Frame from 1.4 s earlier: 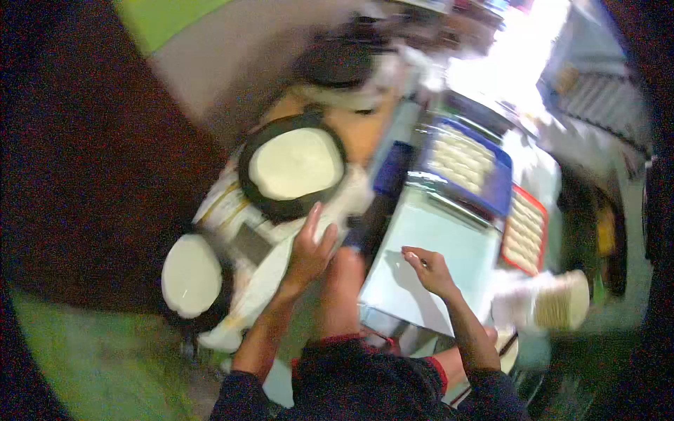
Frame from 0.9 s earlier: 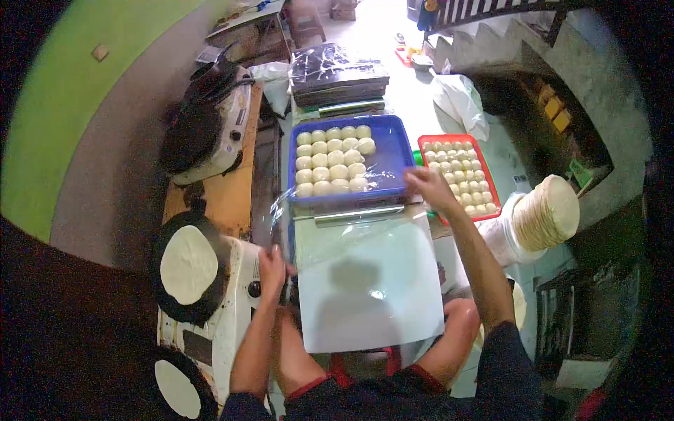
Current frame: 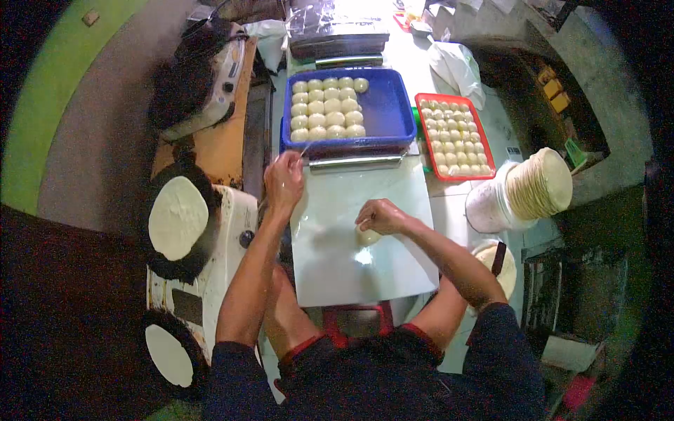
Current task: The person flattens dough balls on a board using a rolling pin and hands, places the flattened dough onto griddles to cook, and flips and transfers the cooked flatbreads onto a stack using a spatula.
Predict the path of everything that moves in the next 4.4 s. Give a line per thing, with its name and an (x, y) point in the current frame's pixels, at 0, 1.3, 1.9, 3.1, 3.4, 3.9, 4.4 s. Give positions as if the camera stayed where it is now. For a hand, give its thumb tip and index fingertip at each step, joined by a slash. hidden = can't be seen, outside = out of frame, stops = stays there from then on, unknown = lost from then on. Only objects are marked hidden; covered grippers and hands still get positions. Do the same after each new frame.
steel rolling pin: (356, 161) (350, 186) (358, 247) (360, 223) (367, 233) (371, 221) (347, 182)
clear plastic sheet: (353, 195) (362, 243) (363, 237) stops
left hand: (300, 161)/(298, 159) (356, 299)/(359, 293) (354, 300)/(359, 295) (354, 305)/(359, 295) (351, 302)/(359, 296) (354, 305)/(359, 295) (362, 263)/(362, 242)
right hand: (364, 229)/(359, 222) (341, 206)/(330, 182) (345, 257)/(337, 238) (352, 219)/(361, 193) (347, 242)/(336, 215) (365, 254)/(353, 235) (354, 191)/(353, 168)

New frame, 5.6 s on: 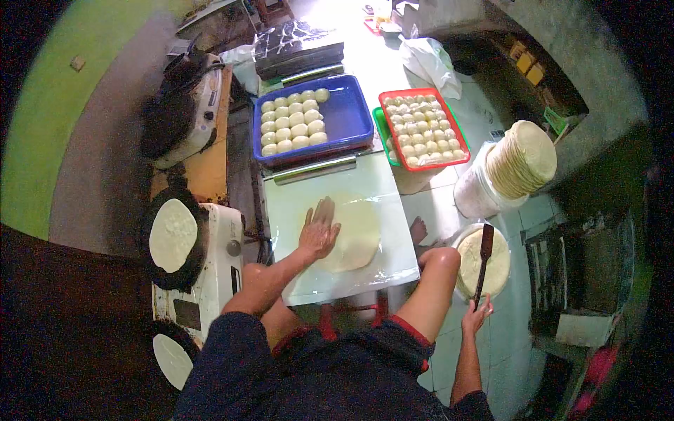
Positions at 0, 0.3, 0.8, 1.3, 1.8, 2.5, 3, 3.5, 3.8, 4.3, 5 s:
long dark spatula: (482, 267) (481, 244) (203, 279) (144, 247) (194, 258) (177, 268) (280, 240) (512, 285) (497, 278) (500, 274) (498, 264)
round pale flatbread: (173, 236) (173, 236) (173, 236) (155, 242) (171, 245) (176, 246) (274, 203) (504, 264) (488, 263) (482, 259) (482, 259)
left hand: (338, 225)/(329, 202) (337, 228)/(320, 206) (274, 277)/(251, 250) (262, 291)/(249, 278) (162, 242)/(153, 229) (145, 237)/(154, 253) (227, 243)/(238, 243) (469, 263)/(467, 270) (461, 255)/(459, 262) (460, 293)/(473, 276) (332, 276)/(334, 263)
right hand: (475, 300)/(490, 292) (476, 292)/(486, 277) (243, 289)/(222, 275) (166, 252)/(161, 244) (242, 250)/(229, 244) (220, 275)/(204, 262) (325, 256)/(315, 234) (505, 311)/(510, 300) (489, 306)/(493, 296) (488, 305)/(489, 304) (482, 294)/(489, 294)

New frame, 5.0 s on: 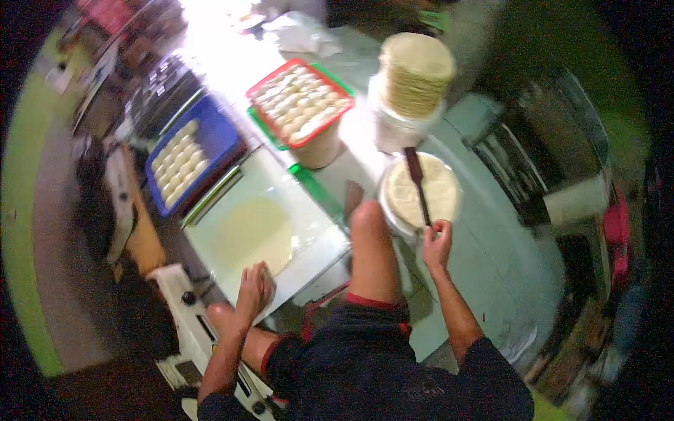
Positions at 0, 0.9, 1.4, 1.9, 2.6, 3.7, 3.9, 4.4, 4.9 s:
long dark spatula: (420, 192) (431, 178) stops
clear plastic sheet: (263, 237) (180, 179) (180, 179) (180, 179) (180, 179) (180, 179) (174, 179) (199, 198) (213, 218)
piece of white dough: (256, 238) (255, 242) (262, 237) (256, 272) (134, 318) (143, 315) stops
left hand: (268, 282)/(263, 270) (224, 259)/(213, 254) (240, 255)/(241, 257) (236, 286)/(250, 285) (156, 342)/(151, 336) (124, 306)/(120, 306) (163, 223)/(161, 233) (191, 268)/(198, 270) (189, 269)/(183, 277)
right hand: (428, 226)/(436, 223) (224, 239)/(220, 241) (235, 229)/(237, 231) (231, 271)/(216, 276) (144, 300)/(144, 307) (145, 328)/(153, 324) (178, 252)/(185, 248) (199, 129)/(206, 130) (181, 136)/(190, 129)

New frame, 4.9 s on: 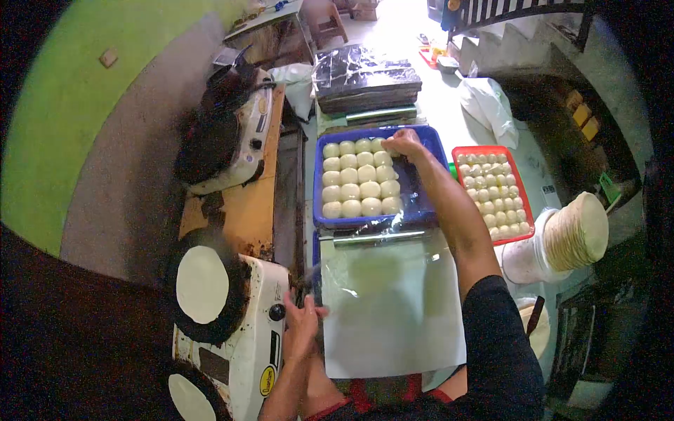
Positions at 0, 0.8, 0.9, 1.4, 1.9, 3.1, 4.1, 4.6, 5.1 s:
steel rolling pin: (379, 237) (379, 237) (379, 237) (379, 237) (379, 237) (382, 240) (394, 307) (398, 312) (403, 309)
clear plastic sheet: (384, 274) (396, 314) (394, 318) (393, 268) (399, 325) (393, 314) stops
piece of white dough: (393, 146) (408, 313) (404, 329) (400, 320) (398, 313) stops
left hand: (311, 296)/(289, 292) (374, 357)/(376, 352) (371, 330)/(372, 326) (377, 263)/(371, 257) (363, 369)/(366, 364) (388, 373)/(392, 366) (382, 372)/(388, 370) (383, 373)/(390, 371) (387, 374)/(389, 368)
right hand: (380, 146)/(390, 145) (406, 327)/(401, 304) (403, 347)/(396, 320) (355, 330)/(375, 293) (487, 268)/(492, 253) (380, 253)/(372, 242) (379, 324)/(379, 304) (382, 326)/(379, 301) (392, 306)/(395, 295)

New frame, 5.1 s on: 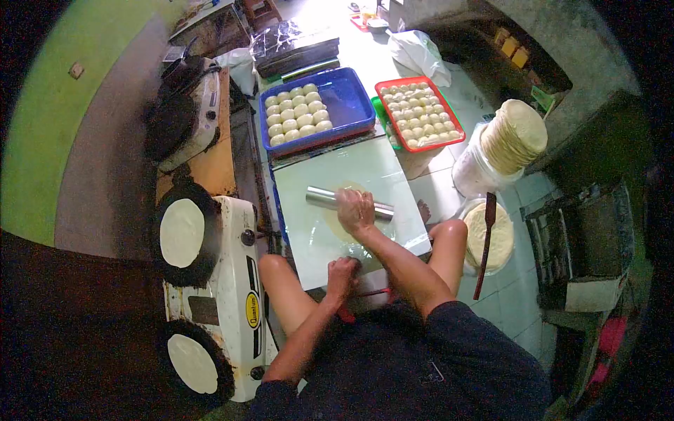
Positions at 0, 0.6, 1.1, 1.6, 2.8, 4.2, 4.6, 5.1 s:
steel rolling pin: (350, 203) (352, 207) (348, 201) (338, 165) (335, 155) stops
long dark spatula: (487, 244) (487, 244) (487, 244) (487, 244) (222, 347) (200, 314) (199, 360) (424, 198)
round pale flatbread: (193, 363) (193, 363) (193, 363) (193, 363) (193, 363) (200, 362) (191, 380) (403, 175)
left hand: (357, 275)/(357, 268) (349, 276)/(350, 267) (347, 272)/(351, 269) (353, 231)/(348, 213) (269, 319)/(260, 311) (207, 370)/(186, 352) (143, 356)/(128, 345) (285, 204)/(282, 190)
right hand: (340, 201)/(340, 193) (340, 215)/(326, 191) (356, 220)/(341, 206) (346, 165)/(344, 143) (257, 334)/(245, 334) (210, 306)/(202, 307) (210, 354)/(197, 362) (456, 244)/(450, 223)

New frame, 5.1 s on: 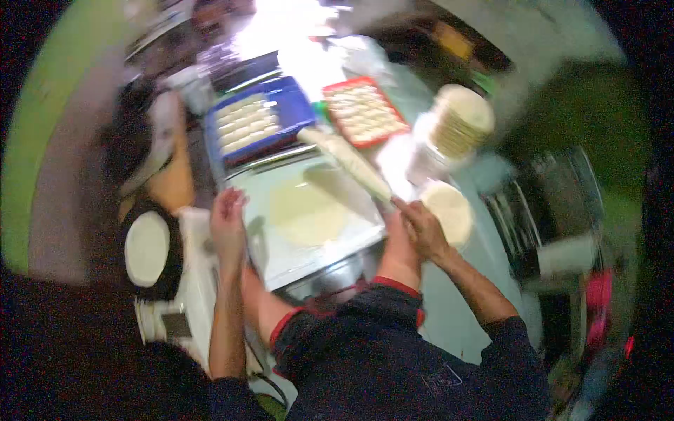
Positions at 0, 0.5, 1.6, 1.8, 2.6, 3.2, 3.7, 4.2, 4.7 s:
long dark spatula: (369, 181) (460, 222) (447, 215) (447, 215) (447, 215) (447, 215) (447, 215) hidden hidden
clear plastic sheet: (307, 216) (307, 216) (315, 210) (308, 212) (261, 130) stops
piece of white dough: (310, 208) (310, 208) (310, 208) (310, 208) (308, 215) (311, 216) (287, 267) (131, 382) (174, 381)
round pale flatbread: (345, 162) (447, 211) (443, 215) (443, 215) (443, 215) (443, 215) (443, 215) hidden hidden
left hand: (237, 200)/(233, 188) (424, 210)/(426, 220) (328, 253)/(324, 235) (301, 239)/(298, 230) (275, 192)/(269, 183) (274, 199)/(275, 201) (257, 274)/(260, 275) (121, 405)/(131, 404) (198, 396)/(192, 390)
right hand: (406, 217)/(396, 198) (479, 249)/(475, 240) (433, 250)/(440, 235) (439, 223)/(438, 223) (284, 182)/(279, 177) (308, 183)/(293, 184) (265, 247)/(237, 254) (123, 375)/(111, 374) (199, 390)/(192, 389)

